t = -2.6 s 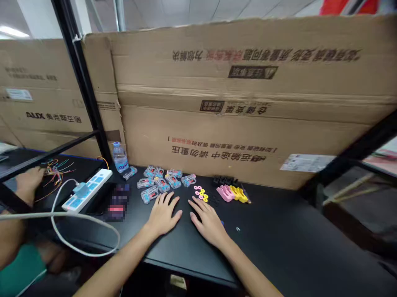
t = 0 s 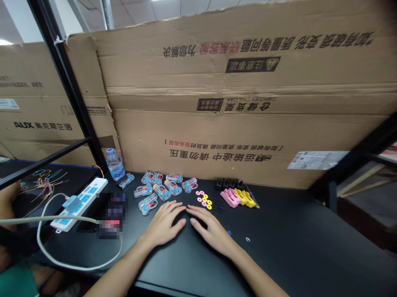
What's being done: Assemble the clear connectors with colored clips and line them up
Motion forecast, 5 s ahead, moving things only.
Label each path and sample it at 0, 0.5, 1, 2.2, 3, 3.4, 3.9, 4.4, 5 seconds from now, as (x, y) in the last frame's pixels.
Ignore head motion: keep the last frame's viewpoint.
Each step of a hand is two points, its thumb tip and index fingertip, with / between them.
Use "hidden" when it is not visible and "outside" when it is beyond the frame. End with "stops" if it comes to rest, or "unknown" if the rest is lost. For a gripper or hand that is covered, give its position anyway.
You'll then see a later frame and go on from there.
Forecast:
clear connector with blue and red insert: (190, 185) (190, 185) (190, 185) (188, 201) (185, 211) (186, 215) (187, 211) (187, 208) (188, 208)
pink plastic clip: (227, 199) (227, 199) (227, 199) (227, 199) (227, 199) (227, 199) (227, 199) (227, 195) (186, 196)
left hand: (185, 222)/(187, 209) (142, 191)/(159, 181) (179, 186)/(182, 187) (183, 202)/(187, 200) (190, 215)/(191, 210) (189, 223)/(193, 209) (193, 222)/(190, 209) (189, 213)/(192, 207) (187, 199)/(187, 191)
right hand: (191, 221)/(184, 211) (236, 196)/(212, 187) (218, 199)/(208, 195) (189, 206)/(186, 203) (218, 186)/(215, 189) (225, 184)/(221, 186) (227, 189)/(226, 192) (224, 192)/(231, 202) (195, 196)/(193, 199)

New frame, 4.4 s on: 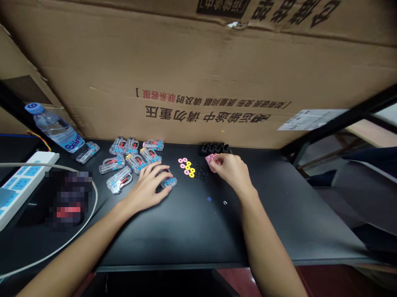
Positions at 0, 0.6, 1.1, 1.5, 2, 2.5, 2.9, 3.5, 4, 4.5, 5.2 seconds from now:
pink plastic clip: (212, 161) (166, 170) (163, 167) (163, 168) (167, 172) (166, 171) (164, 169) (165, 170) (166, 171) stops
small pink ring: (187, 172) (186, 172) (186, 172) (184, 174) (183, 175) (181, 170) (171, 172) stops
left hand: (170, 186)/(173, 178) (167, 173)/(167, 162) (163, 170)/(163, 160) (164, 171)/(163, 161) (166, 175)/(166, 164) (166, 175)/(166, 164) (165, 172)/(164, 162) (165, 174)/(166, 163) (168, 176)/(167, 165) stops
right hand: (209, 158)/(215, 168) (177, 169)/(175, 171) (188, 172)/(188, 175) (188, 175)/(186, 176) (184, 175)/(185, 177) (181, 169)/(181, 171) (171, 173)/(170, 173) (170, 174)/(173, 173) (169, 174)/(174, 173) (171, 174)/(171, 176) (170, 173)/(171, 176)

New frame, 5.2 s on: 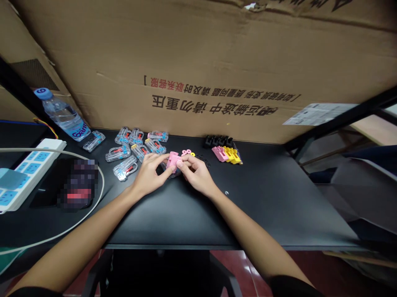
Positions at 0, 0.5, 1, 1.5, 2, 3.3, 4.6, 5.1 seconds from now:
pink plastic clip: (174, 161) (175, 162) (176, 163) (166, 157) (169, 162) (169, 168) (174, 167) (175, 166)
small pink ring: (184, 155) (184, 155) (184, 155) (184, 155) (181, 159) (175, 164) (179, 163) (179, 162)
left hand: (174, 166)/(174, 157) (175, 167)/(175, 158) (175, 168)/(176, 160) (170, 160)/(169, 155) (168, 163)/(171, 158) (166, 163)/(172, 167) (173, 169)/(173, 163) (173, 168)/(172, 162)
right hand: (176, 162)/(176, 165) (178, 164)/(177, 165) (178, 163)/(179, 167) (190, 152)/(186, 152) (181, 162)/(178, 160) (176, 166)/(170, 164) (177, 166)/(173, 161) (176, 165)/(174, 160)

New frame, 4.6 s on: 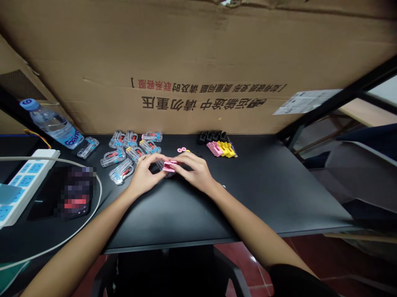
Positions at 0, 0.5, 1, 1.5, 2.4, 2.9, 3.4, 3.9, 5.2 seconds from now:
pink plastic clip: (169, 167) (170, 165) (169, 166) (168, 166) (167, 168) (168, 170) (174, 165) (173, 165) (179, 158)
left hand: (169, 169)/(168, 162) (169, 167)/(168, 161) (168, 167)/(168, 162) (167, 169)/(174, 157) (165, 168)/(168, 163) (170, 172)/(171, 163) (173, 171)/(177, 166) (167, 169)/(173, 161) (164, 161)/(170, 160)
right hand: (173, 165)/(168, 160) (171, 164)/(169, 160) (171, 165)/(168, 160) (171, 164)/(168, 163) (175, 164)/(168, 162) (172, 170)/(171, 167) (176, 163)/(178, 165) (177, 161)/(177, 165) (181, 154)/(179, 153)

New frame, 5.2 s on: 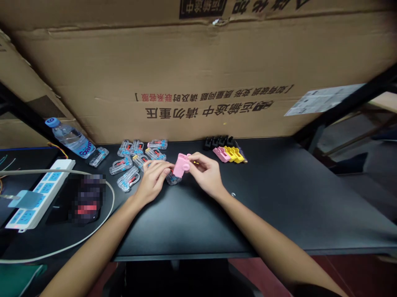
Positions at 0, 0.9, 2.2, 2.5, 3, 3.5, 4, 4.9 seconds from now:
clear connector with blue and red insert: (172, 179) (173, 180) (160, 162) (161, 164) (162, 166) (166, 166) stops
pink plastic clip: (182, 165) (189, 159) (185, 165) (186, 164) (180, 162) hidden hidden (174, 169)
small pink ring: (186, 167) (193, 155) hidden hidden hidden hidden hidden hidden
left hand: (167, 168)/(174, 167) (179, 186)/(175, 176) (170, 165)/(165, 163) (169, 164)/(165, 163) (169, 165)/(166, 166) (169, 166)/(168, 168) (169, 167)/(168, 168) (167, 166)/(163, 170)
right hand: (184, 161)/(183, 160) (189, 155)/(189, 147) (174, 171)/(172, 161) (178, 170)/(173, 159) (178, 165)/(174, 160) unknown

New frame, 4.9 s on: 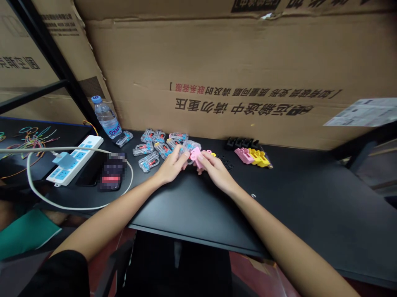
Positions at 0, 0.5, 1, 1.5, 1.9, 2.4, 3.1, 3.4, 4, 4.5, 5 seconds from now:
clear connector with blue and red insert: (190, 148) (193, 145) (208, 140) (189, 162) (195, 151) (196, 149) (198, 144) stops
pink plastic clip: (197, 157) (199, 153) (216, 145) (194, 169) (194, 157) (192, 151) (190, 143) stops
clear connector with blue and red insert: (179, 137) (179, 137) (179, 137) (179, 137) (179, 137) (175, 137) (196, 143) (190, 155) (196, 168) stops
pink plastic clip: (243, 157) (243, 157) (243, 157) (243, 157) (243, 157) (243, 157) (243, 157) (243, 157) (243, 157) (240, 153) (224, 148)
left hand: (191, 151)/(185, 157) (195, 159)/(189, 165) (183, 153)/(183, 156) (179, 158)/(183, 148) (179, 158)/(181, 153) (179, 159)/(179, 153) (181, 155)/(185, 138) (187, 153)/(192, 138) (195, 166)/(193, 161) (188, 164)/(193, 167) (193, 163)/(195, 158)
right hand: (196, 155)/(196, 163) (200, 153)/(196, 156) (211, 147)/(212, 143) (190, 175)/(187, 165) (196, 163)/(192, 156) (182, 141)/(177, 136) (199, 145)/(197, 136) (197, 156)/(193, 152) (246, 143)/(244, 143) (238, 150)/(242, 151) (223, 144)/(226, 148)

